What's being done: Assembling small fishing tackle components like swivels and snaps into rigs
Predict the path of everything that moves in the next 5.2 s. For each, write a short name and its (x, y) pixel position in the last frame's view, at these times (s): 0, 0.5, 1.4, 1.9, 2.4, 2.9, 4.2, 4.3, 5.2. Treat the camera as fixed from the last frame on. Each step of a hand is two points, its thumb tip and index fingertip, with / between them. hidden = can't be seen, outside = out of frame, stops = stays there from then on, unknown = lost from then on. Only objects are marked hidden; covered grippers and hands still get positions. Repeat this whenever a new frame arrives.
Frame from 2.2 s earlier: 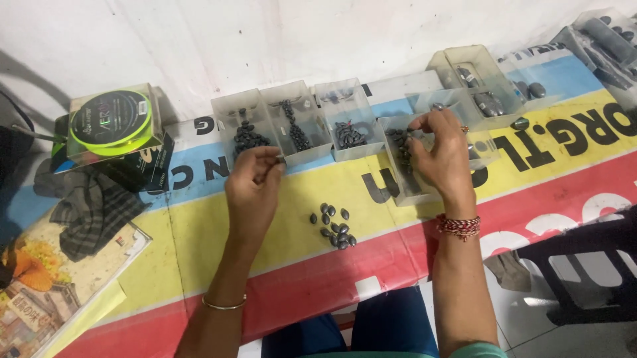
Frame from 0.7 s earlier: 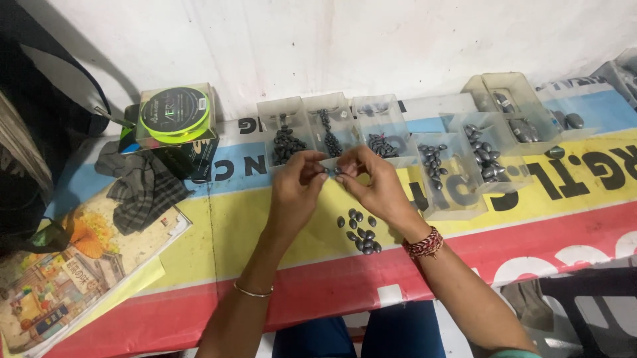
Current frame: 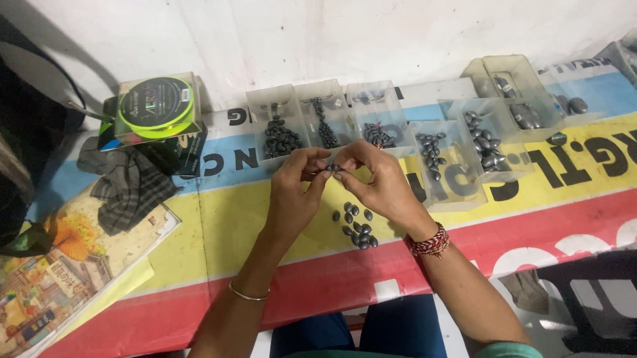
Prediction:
dark oval lead sinker: (329, 168) (333, 167) (331, 168) (324, 167) (331, 172) (339, 177) (334, 174) (333, 173) (345, 182)
dark oval lead sinker: (347, 207) (347, 207) (347, 207) (347, 207) (346, 190) (344, 171) hidden hidden hidden
dark oval lead sinker: (354, 210) (354, 210) (354, 210) (354, 210) (354, 210) (354, 210) (354, 210) (354, 211) (350, 179)
left hand: (329, 171)/(328, 153) (329, 171)/(328, 155) (330, 171)/(330, 156) (322, 169)/(325, 157) (327, 174)/(331, 164) (338, 179)/(339, 167) (332, 177)/(333, 164) (332, 176)/(333, 164) (343, 184)/(344, 166)
right hand: (335, 174)/(334, 160) (344, 171)/(339, 159) (364, 157)/(358, 149) (374, 177)/(363, 174) (350, 210)/(346, 210) (347, 180)/(342, 168) (370, 192)/(358, 190) (363, 208)/(347, 208) (348, 183)/(346, 172)

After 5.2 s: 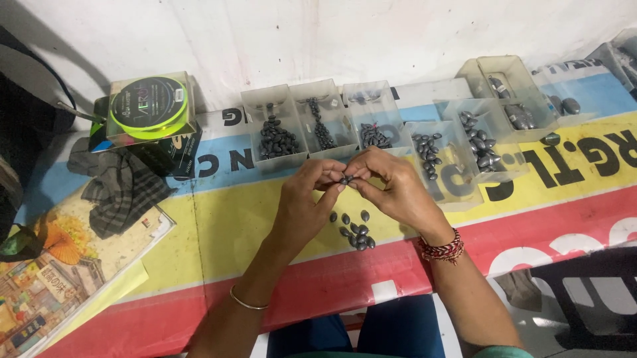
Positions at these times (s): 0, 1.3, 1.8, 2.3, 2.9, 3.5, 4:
dark oval lead sinker: (365, 216) (365, 216) (365, 216) (365, 216) (365, 216) (364, 188) (357, 187)
right hand: (347, 183)/(345, 172) (350, 188)/(345, 170) (347, 187)/(345, 171) (349, 187)/(348, 173) (409, 155)/(406, 152) (364, 196)/(359, 185) (359, 192)/(353, 181)

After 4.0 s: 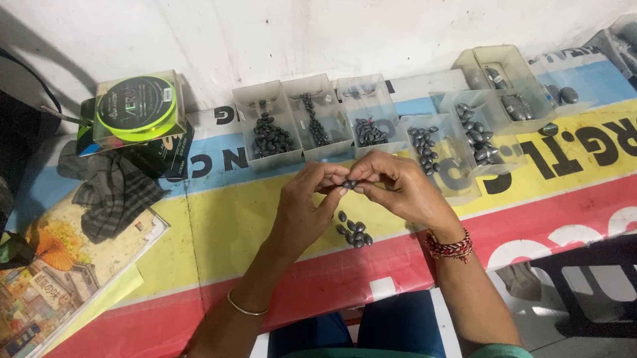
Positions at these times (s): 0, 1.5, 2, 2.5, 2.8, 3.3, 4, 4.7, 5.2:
dark oval lead sinker: (345, 185) (343, 180) (339, 179) (329, 172) (331, 173) (337, 181) (339, 182) (332, 177) (338, 185)
dark oval lead sinker: (331, 214) (331, 214) (331, 214) (331, 214) (328, 215) (345, 185) hidden hidden hidden
left hand: (343, 187)/(345, 169) (340, 184)/(341, 165) (337, 183)/(337, 166) (329, 176)/(327, 160) (328, 176)/(328, 161) (336, 183)/(335, 164) (338, 186)/(339, 168) (331, 180)/(332, 164) (337, 189)/(339, 172)
right hand: (355, 189)/(349, 178) (356, 186)/(350, 169) (394, 160)/(393, 143) (358, 192)/(349, 191) (332, 217)/(321, 215) (343, 197)/(341, 180) (373, 173)/(372, 155) (343, 215)/(334, 215) (346, 215)/(337, 216)

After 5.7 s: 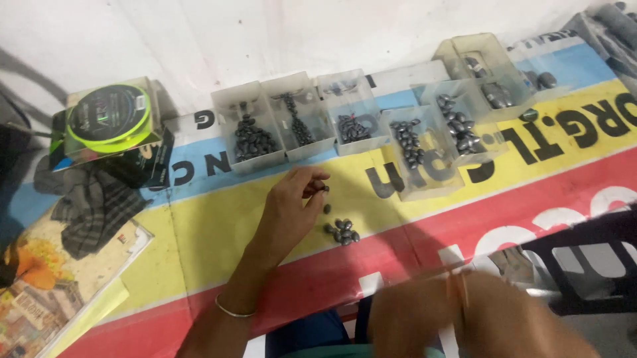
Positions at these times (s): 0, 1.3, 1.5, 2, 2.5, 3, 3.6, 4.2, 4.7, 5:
dark oval lead sinker: (326, 209) (324, 207) (324, 207) (338, 192) hidden hidden hidden hidden hidden hidden
dark oval lead sinker: (329, 229) (329, 229) (329, 229) (329, 229) (329, 229) (329, 229) (329, 229) (340, 193) stops
left hand: (322, 193)/(328, 178) (312, 195)/(316, 179) (313, 194)/(317, 176) (328, 195)/(331, 178) (327, 195)/(330, 177) (313, 186)/(316, 170) (325, 192)/(326, 174) (331, 195)/(333, 179) stops
right hand: (389, 281)/(416, 279) (333, 217)/(330, 218) (329, 207)/(324, 208) (338, 199)/(334, 187) (394, 151)/(398, 142) (335, 238)/(334, 230) (341, 204)/(337, 192) stops

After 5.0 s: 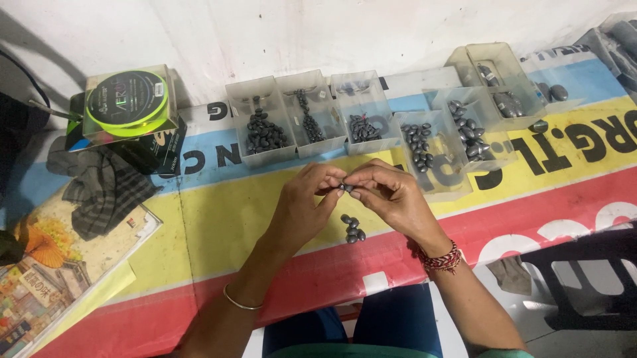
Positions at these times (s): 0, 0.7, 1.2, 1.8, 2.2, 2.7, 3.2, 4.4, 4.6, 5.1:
dark oval lead sinker: hidden hidden hidden hidden hidden hidden hidden (338, 210) (341, 206) (350, 186)
right hand: (350, 194)/(345, 181) (387, 164)/(390, 161) (356, 192)/(352, 186) (352, 194)/(348, 183) (352, 194)/(348, 183) (354, 196)/(350, 186) (419, 150)/(424, 145) (346, 213)/(350, 210) (344, 210)/(348, 211) (352, 193)/(349, 180)

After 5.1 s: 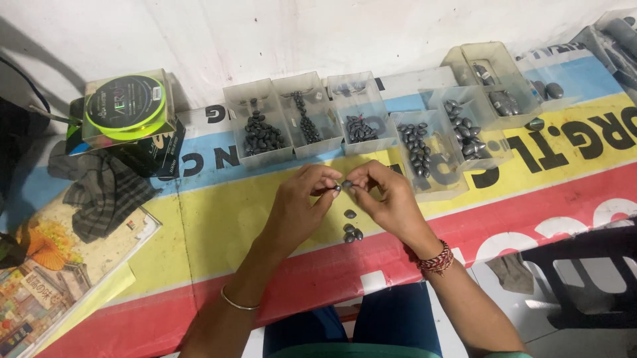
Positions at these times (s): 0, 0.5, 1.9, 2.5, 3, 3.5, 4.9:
dark oval lead sinker: (350, 214) (350, 214) (350, 214) (353, 194) (352, 190) (357, 187) hidden
dark oval lead sinker: (348, 228) (348, 228) (348, 228) (348, 228) (348, 228) (348, 228) (353, 200)
right hand: (349, 192)/(345, 179) (346, 195)/(344, 180) (380, 169)/(381, 163) (355, 202)/(347, 192) (352, 196)/(347, 185) (358, 188)/(356, 180) (356, 206)/(351, 198)

